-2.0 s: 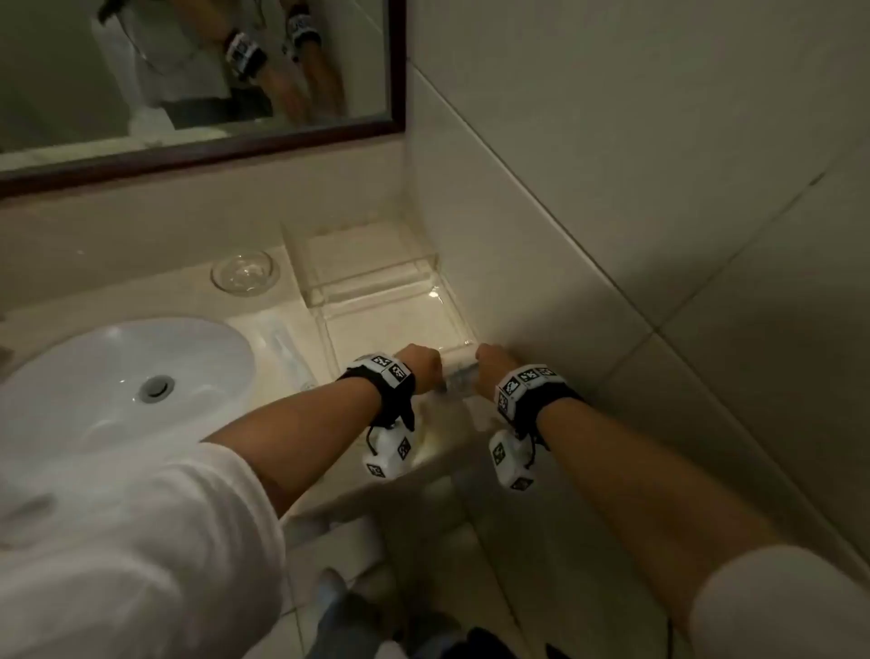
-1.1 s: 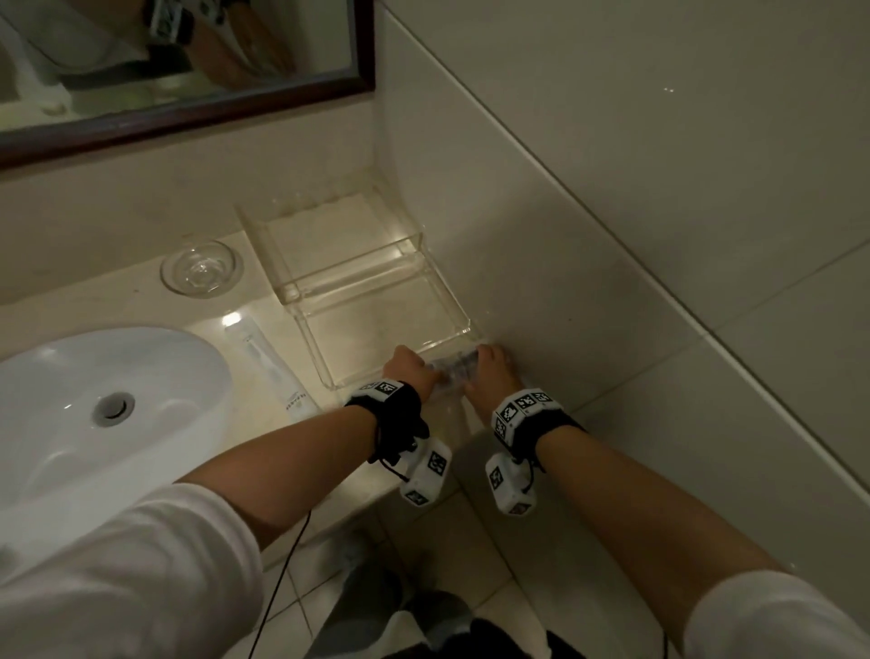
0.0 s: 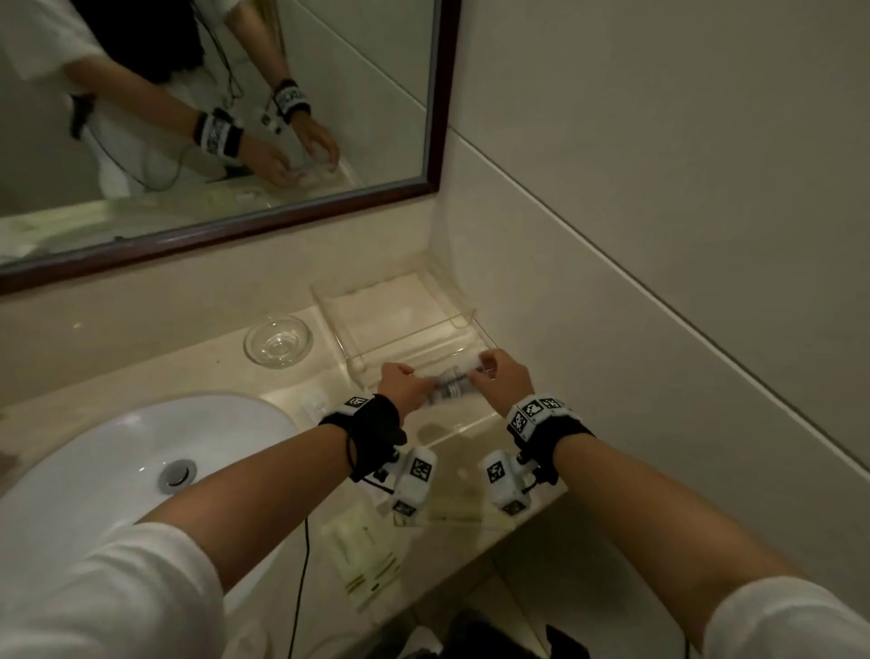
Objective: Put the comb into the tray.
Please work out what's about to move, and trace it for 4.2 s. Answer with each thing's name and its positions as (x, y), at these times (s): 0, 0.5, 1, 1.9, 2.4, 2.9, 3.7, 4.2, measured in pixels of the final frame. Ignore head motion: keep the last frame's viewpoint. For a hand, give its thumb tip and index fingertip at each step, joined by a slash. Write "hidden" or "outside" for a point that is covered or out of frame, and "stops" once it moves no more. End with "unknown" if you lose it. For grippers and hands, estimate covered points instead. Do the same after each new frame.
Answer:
small clear packet with dark contents: (455, 382) (457, 366) stops
left hand: (443, 377)/(415, 371) (434, 379)/(432, 374) (436, 363)/(428, 369) (435, 362)/(431, 366) unknown
right hand: (469, 372)/(479, 358) (476, 349)/(474, 353) (479, 336)/(472, 335) (469, 357)/(469, 343) (475, 360)/(468, 345) (476, 360)/(469, 346) (479, 350)/(469, 339) (472, 385)/(472, 384)

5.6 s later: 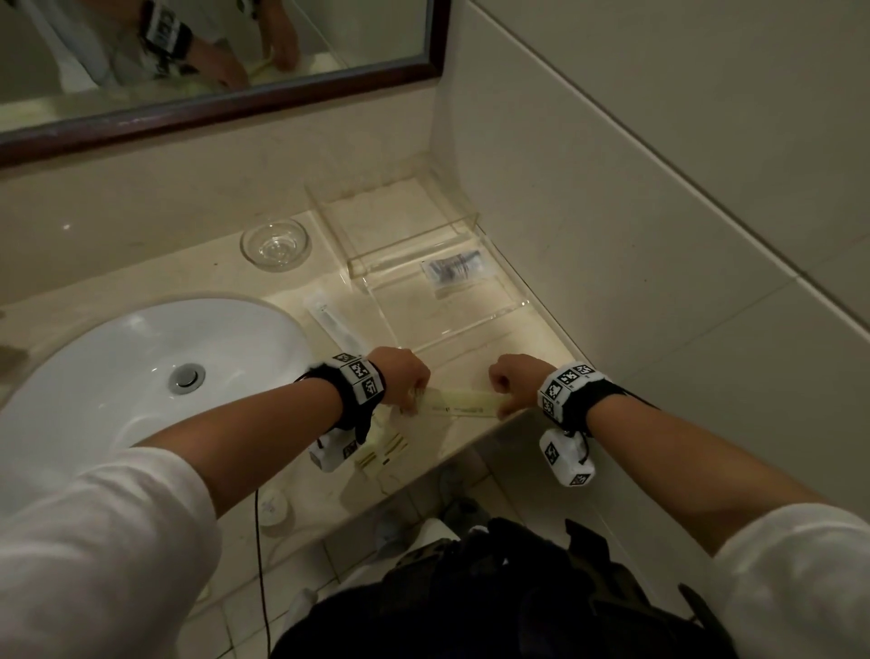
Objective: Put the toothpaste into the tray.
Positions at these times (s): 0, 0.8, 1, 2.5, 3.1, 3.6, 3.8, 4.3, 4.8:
long narrow yellow packet: (457, 404) (451, 301) (447, 291) (438, 306) stops
long white packet: (337, 326) (337, 326) (337, 326) (337, 326) (337, 326) (337, 326) (337, 326) (337, 326) (353, 347)
left hand: (418, 409)/(416, 385) (413, 303)/(404, 310) (398, 299)/(394, 302) (392, 306)/(395, 304) (386, 307)/(395, 301) (381, 306)/(397, 305) (388, 306)/(399, 307) (349, 293)/(356, 284) (324, 313)/(309, 295)
right hand: (501, 418)/(505, 390) (492, 302)/(493, 305) (486, 288)/(489, 288) (471, 290)/(482, 310) (473, 293)/(481, 309) (480, 289)/(484, 301) (485, 286)/(489, 291) (482, 275)/(490, 281) (384, 332)/(393, 324)

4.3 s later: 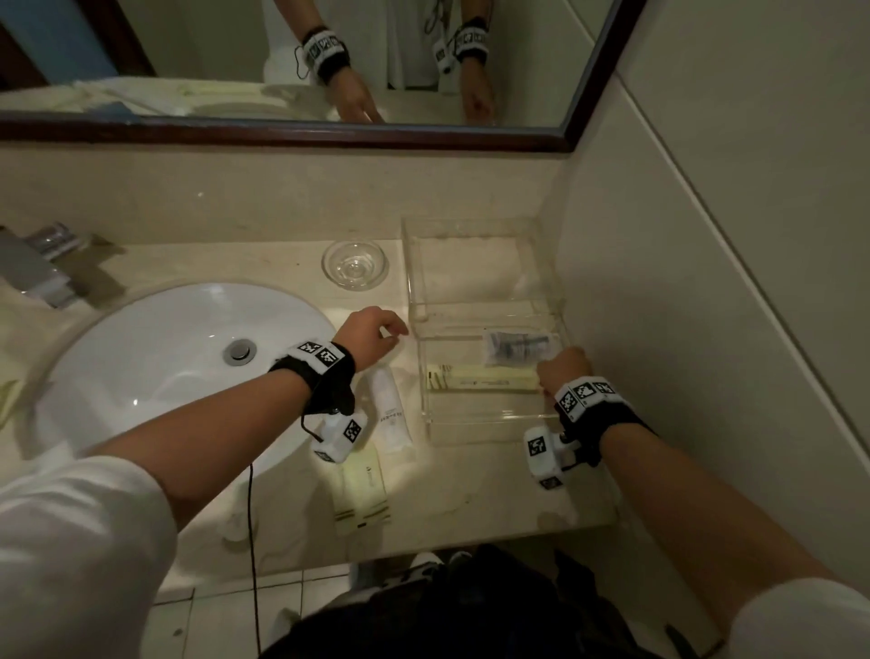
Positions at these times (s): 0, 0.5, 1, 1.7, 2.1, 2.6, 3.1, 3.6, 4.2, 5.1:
long white packet: (386, 399) (381, 390) (379, 381) (378, 380) (367, 377) (399, 368) (468, 376) (494, 386) (494, 401) (493, 405)
left hand: (395, 338)/(405, 331) (366, 347)/(362, 323) (370, 350)/(366, 311) (362, 346)/(379, 315) (348, 346)/(354, 336) (352, 368)/(349, 357) (415, 371)/(420, 360) (442, 378)/(447, 368) (438, 387)/(446, 381) (446, 404)/(454, 394)
right hand: (539, 366)/(547, 374) (411, 392)/(424, 386) (376, 423)/(404, 393) (377, 429)/(407, 404) (379, 422)/(406, 403) (442, 361)/(454, 362) (526, 364)/(528, 370) (559, 378)/(556, 384) (554, 389)/(551, 387) (531, 404)/(530, 392)

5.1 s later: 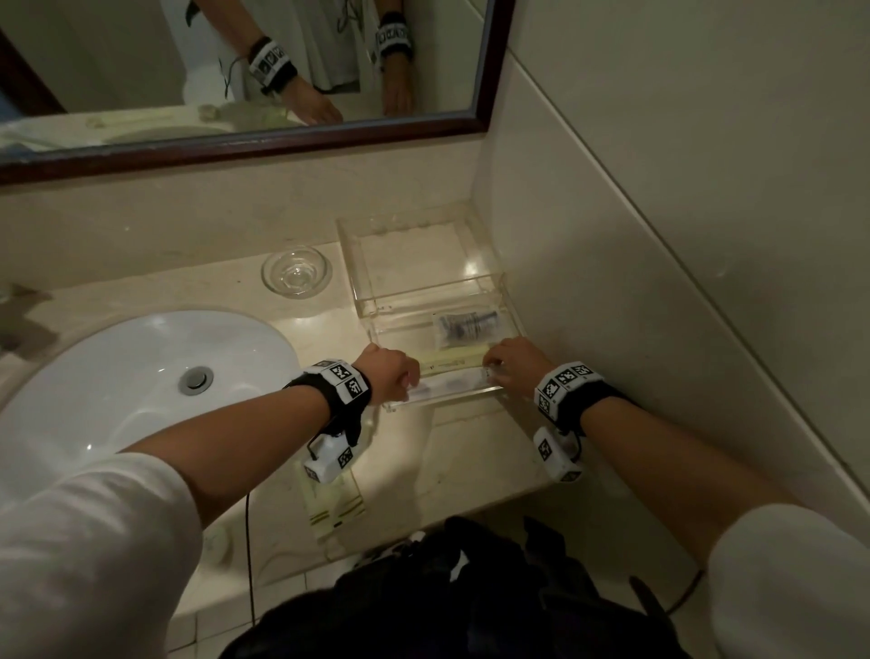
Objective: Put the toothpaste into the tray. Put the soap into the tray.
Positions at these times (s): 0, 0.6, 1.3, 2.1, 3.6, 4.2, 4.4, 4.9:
long white packet: (450, 385) (448, 381) (451, 381) (452, 379) (430, 380) stops
short wide yellow striped packet: (332, 496) (332, 496) (332, 496) (332, 496) (332, 496) (329, 490) (328, 489) (320, 425)
left hand: (406, 391)/(413, 381) (402, 387)/(415, 380) (393, 397)/(402, 385) (397, 393)/(405, 383) (306, 462)/(290, 438) (319, 491)/(297, 456) (319, 488)/(306, 452) (309, 417)/(295, 419)
right hand: (487, 378)/(486, 366) (493, 372)/(489, 361) (512, 369)/(502, 360) (509, 366)/(503, 360) (338, 452)/(334, 411) (334, 486)/(329, 433) (335, 487)/(332, 439) (322, 418)/(338, 414)

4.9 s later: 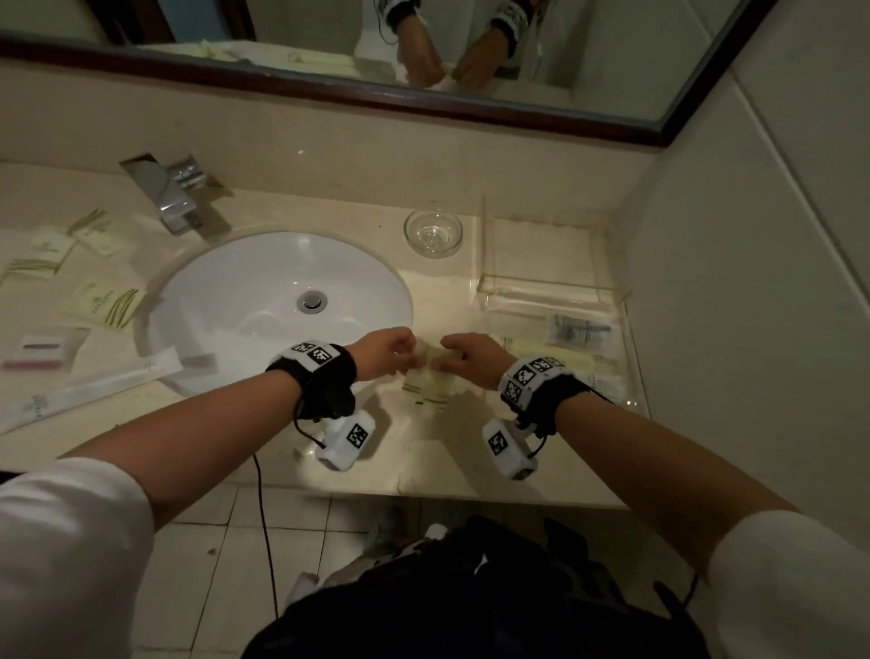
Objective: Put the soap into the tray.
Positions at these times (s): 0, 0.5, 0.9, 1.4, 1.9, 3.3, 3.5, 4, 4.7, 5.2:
short wide yellow striped packet: (431, 372) (512, 324) (534, 317) (526, 315) (526, 320) (529, 322) (524, 324) stops
left hand: (421, 363)/(410, 360) (487, 332)/(483, 316) (504, 307)/(506, 299) (497, 295)/(511, 288) (504, 301)/(504, 305) (511, 325)/(526, 307) (506, 323)/(519, 305) (500, 319)/(502, 310) (499, 316)/(491, 317) (499, 324)/(498, 319)
right hand: (433, 367)/(448, 369) (517, 320)/(520, 333) (557, 315)/(566, 333) (540, 323)/(550, 333) (540, 324)/(551, 332) (546, 329)/(557, 325) (540, 334)/(543, 311) (549, 337)/(540, 316) (553, 331)/(546, 327) (547, 330)/(543, 325)

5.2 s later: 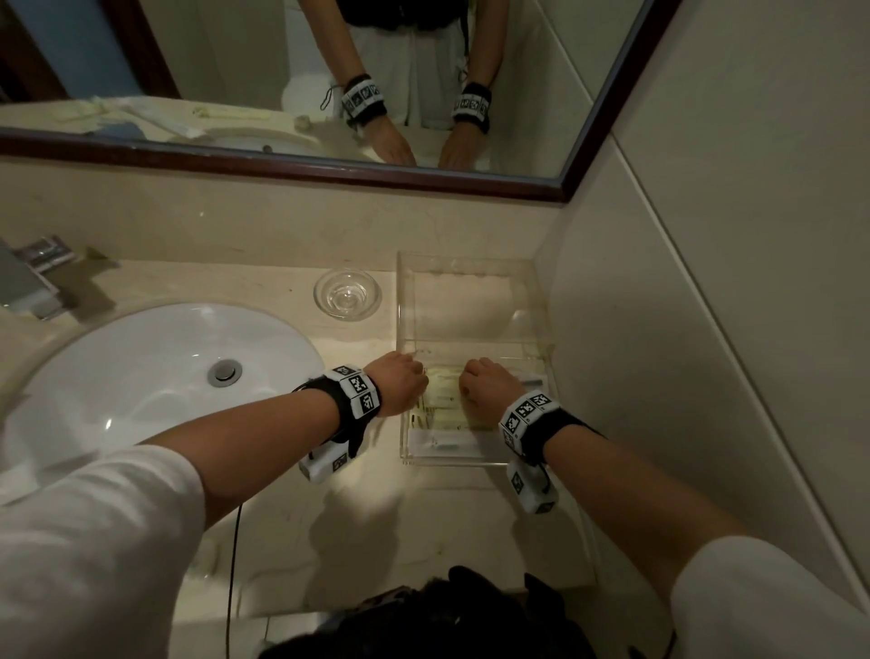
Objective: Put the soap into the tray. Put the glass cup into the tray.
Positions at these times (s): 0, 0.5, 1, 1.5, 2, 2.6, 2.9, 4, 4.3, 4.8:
short wide yellow striped packet: (442, 389) (443, 390) (439, 406) stops
shallow clear glass cup: (347, 294) (347, 294) (347, 294) (347, 294) (348, 297) (420, 270) (465, 276) (471, 281) stops
left hand: (417, 391)/(418, 384) (414, 398)/(422, 392) (327, 292)/(325, 296) (326, 300)/(331, 311) (327, 309)/(330, 311) (393, 279)/(393, 283) (443, 284)/(443, 288) (453, 294)/(448, 296) stops
right hand: (469, 394)/(466, 387) (451, 374)/(447, 369) (405, 290)/(406, 287) (355, 305)/(359, 313) (358, 316)/(359, 317) (432, 287)/(423, 289) (479, 293)/(470, 295) (489, 294)/(483, 301) (489, 296)/(479, 303) (484, 299)/(479, 310)

